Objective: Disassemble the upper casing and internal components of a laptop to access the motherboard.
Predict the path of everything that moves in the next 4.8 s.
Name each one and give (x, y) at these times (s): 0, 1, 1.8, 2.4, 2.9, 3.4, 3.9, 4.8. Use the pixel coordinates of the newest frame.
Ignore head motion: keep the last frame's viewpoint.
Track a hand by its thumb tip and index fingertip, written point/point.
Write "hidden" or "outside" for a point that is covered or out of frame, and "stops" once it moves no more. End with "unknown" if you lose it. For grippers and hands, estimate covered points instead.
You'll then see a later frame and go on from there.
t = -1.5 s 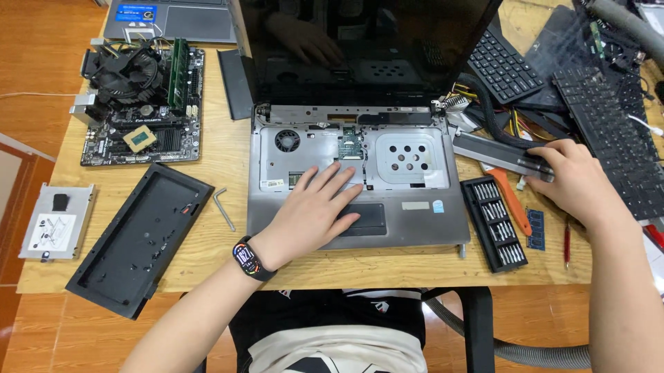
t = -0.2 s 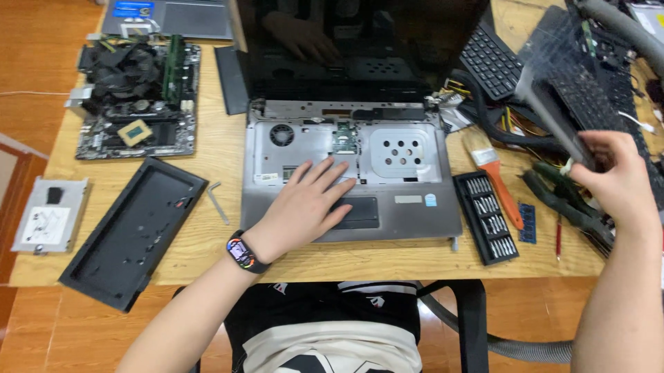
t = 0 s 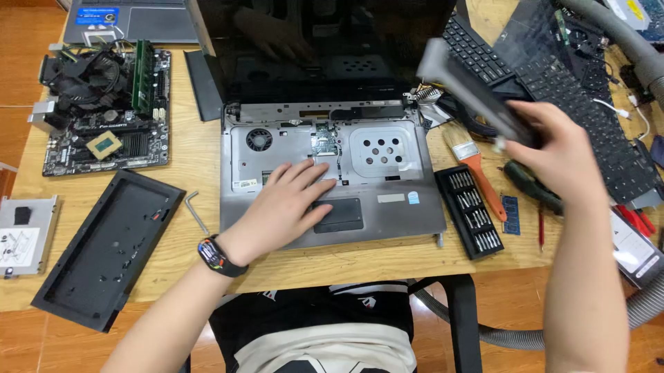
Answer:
long silver and black laptop hinge cover: (486, 98) (328, 106) (328, 111) (327, 110) (325, 115) (333, 117) (333, 96) (342, 99)
left hand: (328, 207)/(332, 180) (324, 132)/(321, 135) (323, 130)/(322, 131) (321, 136)/(322, 133) (320, 138)/(319, 136) (314, 131)/(316, 100) (310, 120)/(306, 82) (309, 124)/(311, 96)
right hand: (502, 145)/(512, 103) (336, 124)/(326, 83) (336, 135)/(325, 101) (336, 137)/(327, 102) (338, 141)/(328, 98) (351, 145)/(347, 139) (343, 118)/(338, 119) (336, 119)/(337, 113)

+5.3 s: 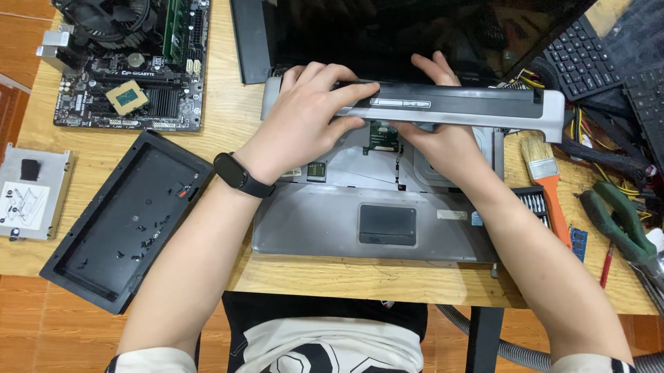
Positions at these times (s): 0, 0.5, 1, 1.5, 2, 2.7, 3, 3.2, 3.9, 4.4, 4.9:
long silver and black laptop hinge cover: (412, 106) (413, 105) (399, 110) (401, 112) (398, 116) (392, 116) (392, 116) (390, 117) (397, 118) stops
left hand: (361, 123)/(375, 87) (381, 118)/(406, 79) (379, 121)/(407, 79) (380, 122)/(408, 90) (381, 122)/(410, 99) (374, 119)/(408, 95) (376, 120)/(410, 96) (374, 118)/(410, 96) (377, 123)/(414, 96) (374, 119)/(411, 94) (376, 117)/(416, 91)
right hand: (391, 125)/(411, 67) (394, 123)/(407, 80) (443, 178)/(438, 146) (437, 181)/(436, 151) (413, 179)/(412, 142) (407, 178)/(405, 144) (405, 179)/(404, 143) (406, 180)/(404, 143) (416, 168)/(414, 142) stops

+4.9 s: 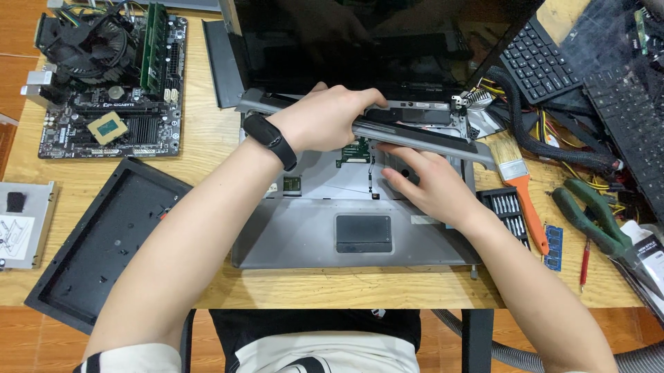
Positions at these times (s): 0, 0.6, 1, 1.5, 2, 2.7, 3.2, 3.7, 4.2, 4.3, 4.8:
long silver and black laptop hinge cover: (365, 126) (370, 108) (368, 107) (369, 115) (365, 107) (365, 108) (367, 120) (366, 127) stops
left hand: (346, 128)/(382, 101) (346, 111)/(378, 80) (345, 109)/(378, 77) (347, 120)/(378, 84) (344, 108)/(375, 71) (344, 110)/(374, 74) (345, 121)/(382, 83) (344, 130)/(383, 96) stops
right hand: (384, 175)/(380, 149) (368, 147)/(374, 138) (364, 146)/(376, 141) (373, 151)/(377, 146) (350, 140)/(364, 138) (347, 145)/(368, 143) (384, 177)/(385, 169) (383, 173)/(385, 168) (383, 168)/(388, 166) stops

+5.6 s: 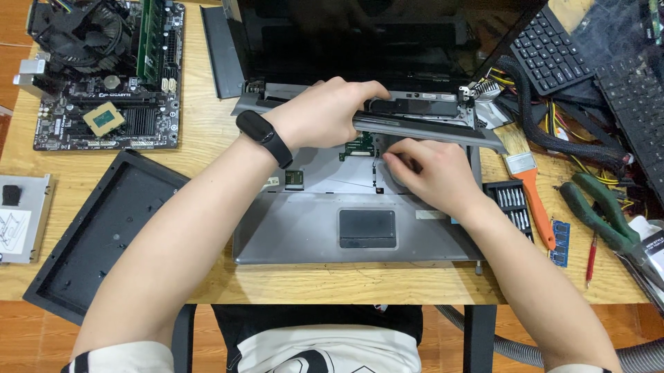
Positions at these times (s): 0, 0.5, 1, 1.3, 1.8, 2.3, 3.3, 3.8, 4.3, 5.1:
slim silver precision screwdriver: (478, 267) (478, 267) (478, 267) (478, 267) (478, 267) (478, 267) (501, 259) (507, 259) (461, 162) (406, 153)
black screwdriver bit holder case: (511, 213) (511, 213) (511, 213) (511, 213) (511, 213) (533, 229) (522, 232) stops
left hand: (352, 126)/(387, 93) (369, 131)/(388, 92) (365, 130)/(384, 91) (354, 121)/(386, 92) (359, 126)/(387, 108) (358, 127)/(379, 107) (360, 135)/(377, 114) (359, 135)/(376, 111) (357, 133)/(378, 113) (356, 128)/(379, 112)
right hand: (385, 162)/(389, 158) (371, 156)/(374, 146) (370, 153)/(375, 145) (370, 156)/(372, 141) (565, 181)/(566, 172) (500, 282)/(495, 259) (499, 281)/(515, 270) (513, 282)/(528, 266) (457, 158)/(448, 152) (392, 153)/(387, 140)

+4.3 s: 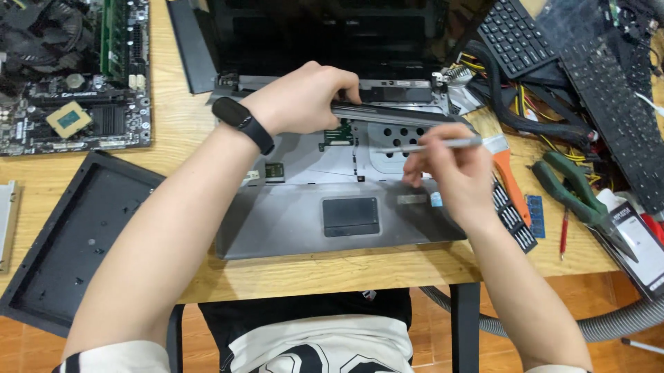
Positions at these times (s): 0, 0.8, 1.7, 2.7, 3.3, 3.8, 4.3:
slim silver precision screwdriver: (438, 145) (383, 139) (385, 141) (374, 143) (375, 139) (382, 138) (384, 134)
left hand: (334, 121)/(354, 99) (333, 116)/(355, 99) (329, 113)/(351, 96) (336, 123)/(342, 105) stops
right hand: (433, 140)/(424, 135) (370, 139)/(364, 127) (371, 140)/(363, 131) (356, 143)/(349, 127) (356, 138)/(348, 127) (367, 136)/(359, 126) (366, 134)/(359, 126)

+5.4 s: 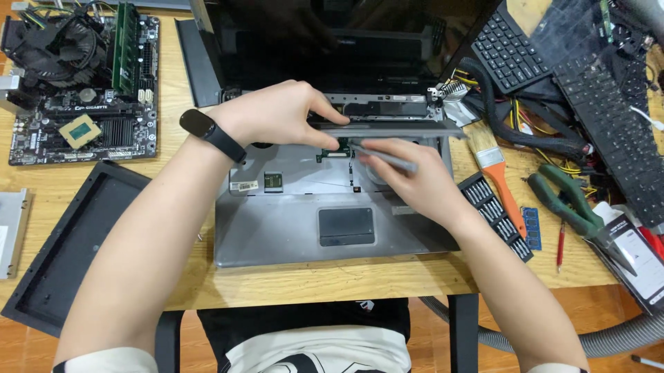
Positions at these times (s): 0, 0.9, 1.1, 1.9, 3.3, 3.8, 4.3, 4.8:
long silver and black laptop hinge cover: (334, 127) (334, 106) (336, 107) (336, 110) (336, 110) (342, 105) stops
slim silver precision screwdriver: (385, 159) (463, 135) (474, 127) (451, 106) (460, 113) (464, 107) (465, 111) (455, 110)
left hand: (335, 150)/(343, 120) (332, 126)/(341, 99) (330, 123)/(340, 101) (329, 122)/(340, 96) (330, 122)/(339, 98) (320, 130)/(325, 96) (231, 85)/(228, 70) (234, 91)/(228, 85)
right hand: (372, 160)/(364, 143) (445, 124)/(434, 110) (457, 118)/(445, 105) (436, 112)/(437, 90) (437, 125)/(450, 83) (439, 120)/(445, 85) (441, 120)/(444, 90) (436, 121)/(446, 96)

